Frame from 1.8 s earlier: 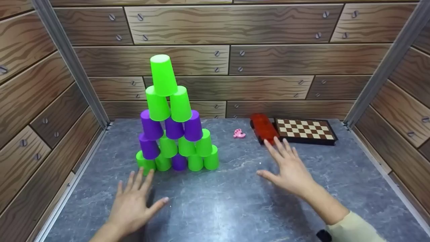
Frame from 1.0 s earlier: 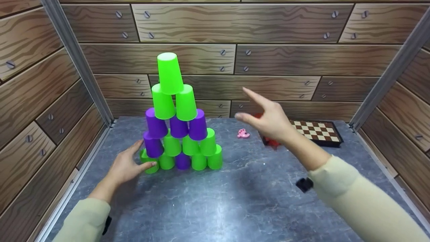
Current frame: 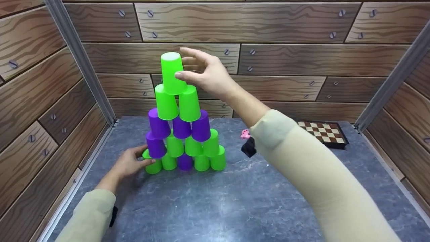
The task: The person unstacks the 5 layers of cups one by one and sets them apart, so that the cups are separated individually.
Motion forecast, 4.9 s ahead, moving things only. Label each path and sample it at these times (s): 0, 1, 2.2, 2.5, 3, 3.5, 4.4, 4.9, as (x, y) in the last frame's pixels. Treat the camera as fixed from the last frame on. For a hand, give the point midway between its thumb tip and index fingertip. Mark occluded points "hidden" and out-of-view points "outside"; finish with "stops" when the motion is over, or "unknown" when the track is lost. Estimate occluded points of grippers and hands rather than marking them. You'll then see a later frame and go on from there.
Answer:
green plastic cup: (173, 73) (240, 76) (331, 142) (331, 147) (330, 153) (329, 153) (335, 155) (335, 155)
right hand: (186, 67) (248, 73) (337, 140) (336, 145) (335, 150) (334, 151) (325, 115) (262, 94)

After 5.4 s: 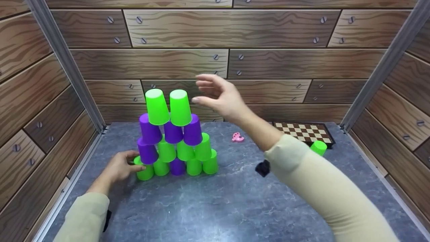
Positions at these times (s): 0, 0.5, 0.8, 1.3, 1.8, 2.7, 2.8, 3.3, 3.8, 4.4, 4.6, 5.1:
green plastic cup: (180, 108) (180, 108) (180, 108) (182, 106) (216, 105) (285, 129) (290, 132) (312, 144) (327, 154) (329, 165) (329, 166) (327, 168)
right hand: (203, 93) (186, 99) (185, 101) (188, 101) (223, 100) (292, 125) (298, 128) (319, 139) (332, 150) (336, 160) (336, 161) (335, 164)

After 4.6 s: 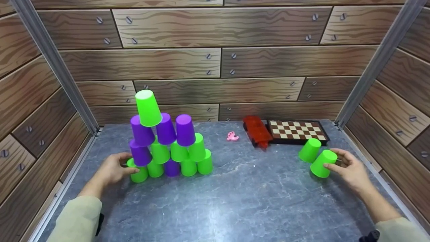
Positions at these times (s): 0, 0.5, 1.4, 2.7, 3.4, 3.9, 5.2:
green plastic cup: (148, 108) (148, 108) (148, 108) (148, 108) (148, 108) (148, 108) (178, 96)
right hand: (330, 158) (329, 161) (329, 161) (327, 137) (219, 102) (165, 97) (183, 90)

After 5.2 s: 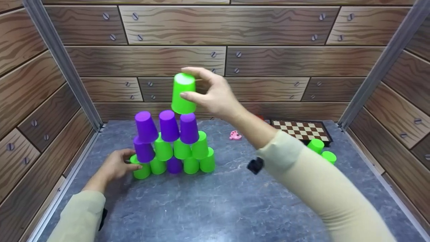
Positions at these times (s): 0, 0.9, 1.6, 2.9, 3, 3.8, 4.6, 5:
green plastic cup: (183, 93) (271, 119) (307, 147) (333, 181) (333, 181) (334, 179) stops
right hand: (189, 88) (277, 115) (313, 142) (339, 176) (339, 177) (343, 176) (344, 160) (304, 134)

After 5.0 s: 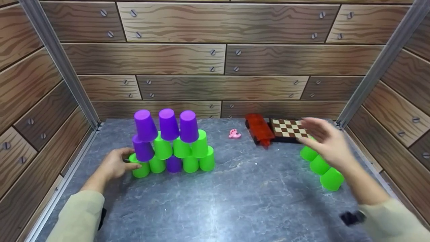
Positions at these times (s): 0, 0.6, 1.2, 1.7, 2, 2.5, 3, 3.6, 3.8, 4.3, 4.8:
purple plastic cup: (189, 126) (189, 126) (189, 127) (193, 124) (213, 119) (260, 124) (288, 136) (294, 147) stops
right hand: (304, 133) (213, 118) (195, 120) (198, 119) (219, 114) (267, 121) (293, 133) (299, 143) stops

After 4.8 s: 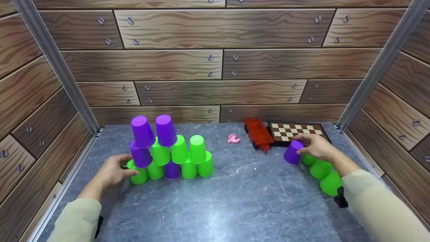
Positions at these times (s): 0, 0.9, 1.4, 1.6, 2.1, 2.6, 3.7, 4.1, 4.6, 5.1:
purple plastic cup: (166, 130) (166, 130) (166, 130) (166, 130) (166, 131) (181, 123) (263, 124) (280, 134) (291, 149) (299, 160)
right hand: (299, 148) (259, 125) (191, 117) (178, 119) (169, 126) (185, 118) (269, 121) (286, 131) (297, 144) (303, 156)

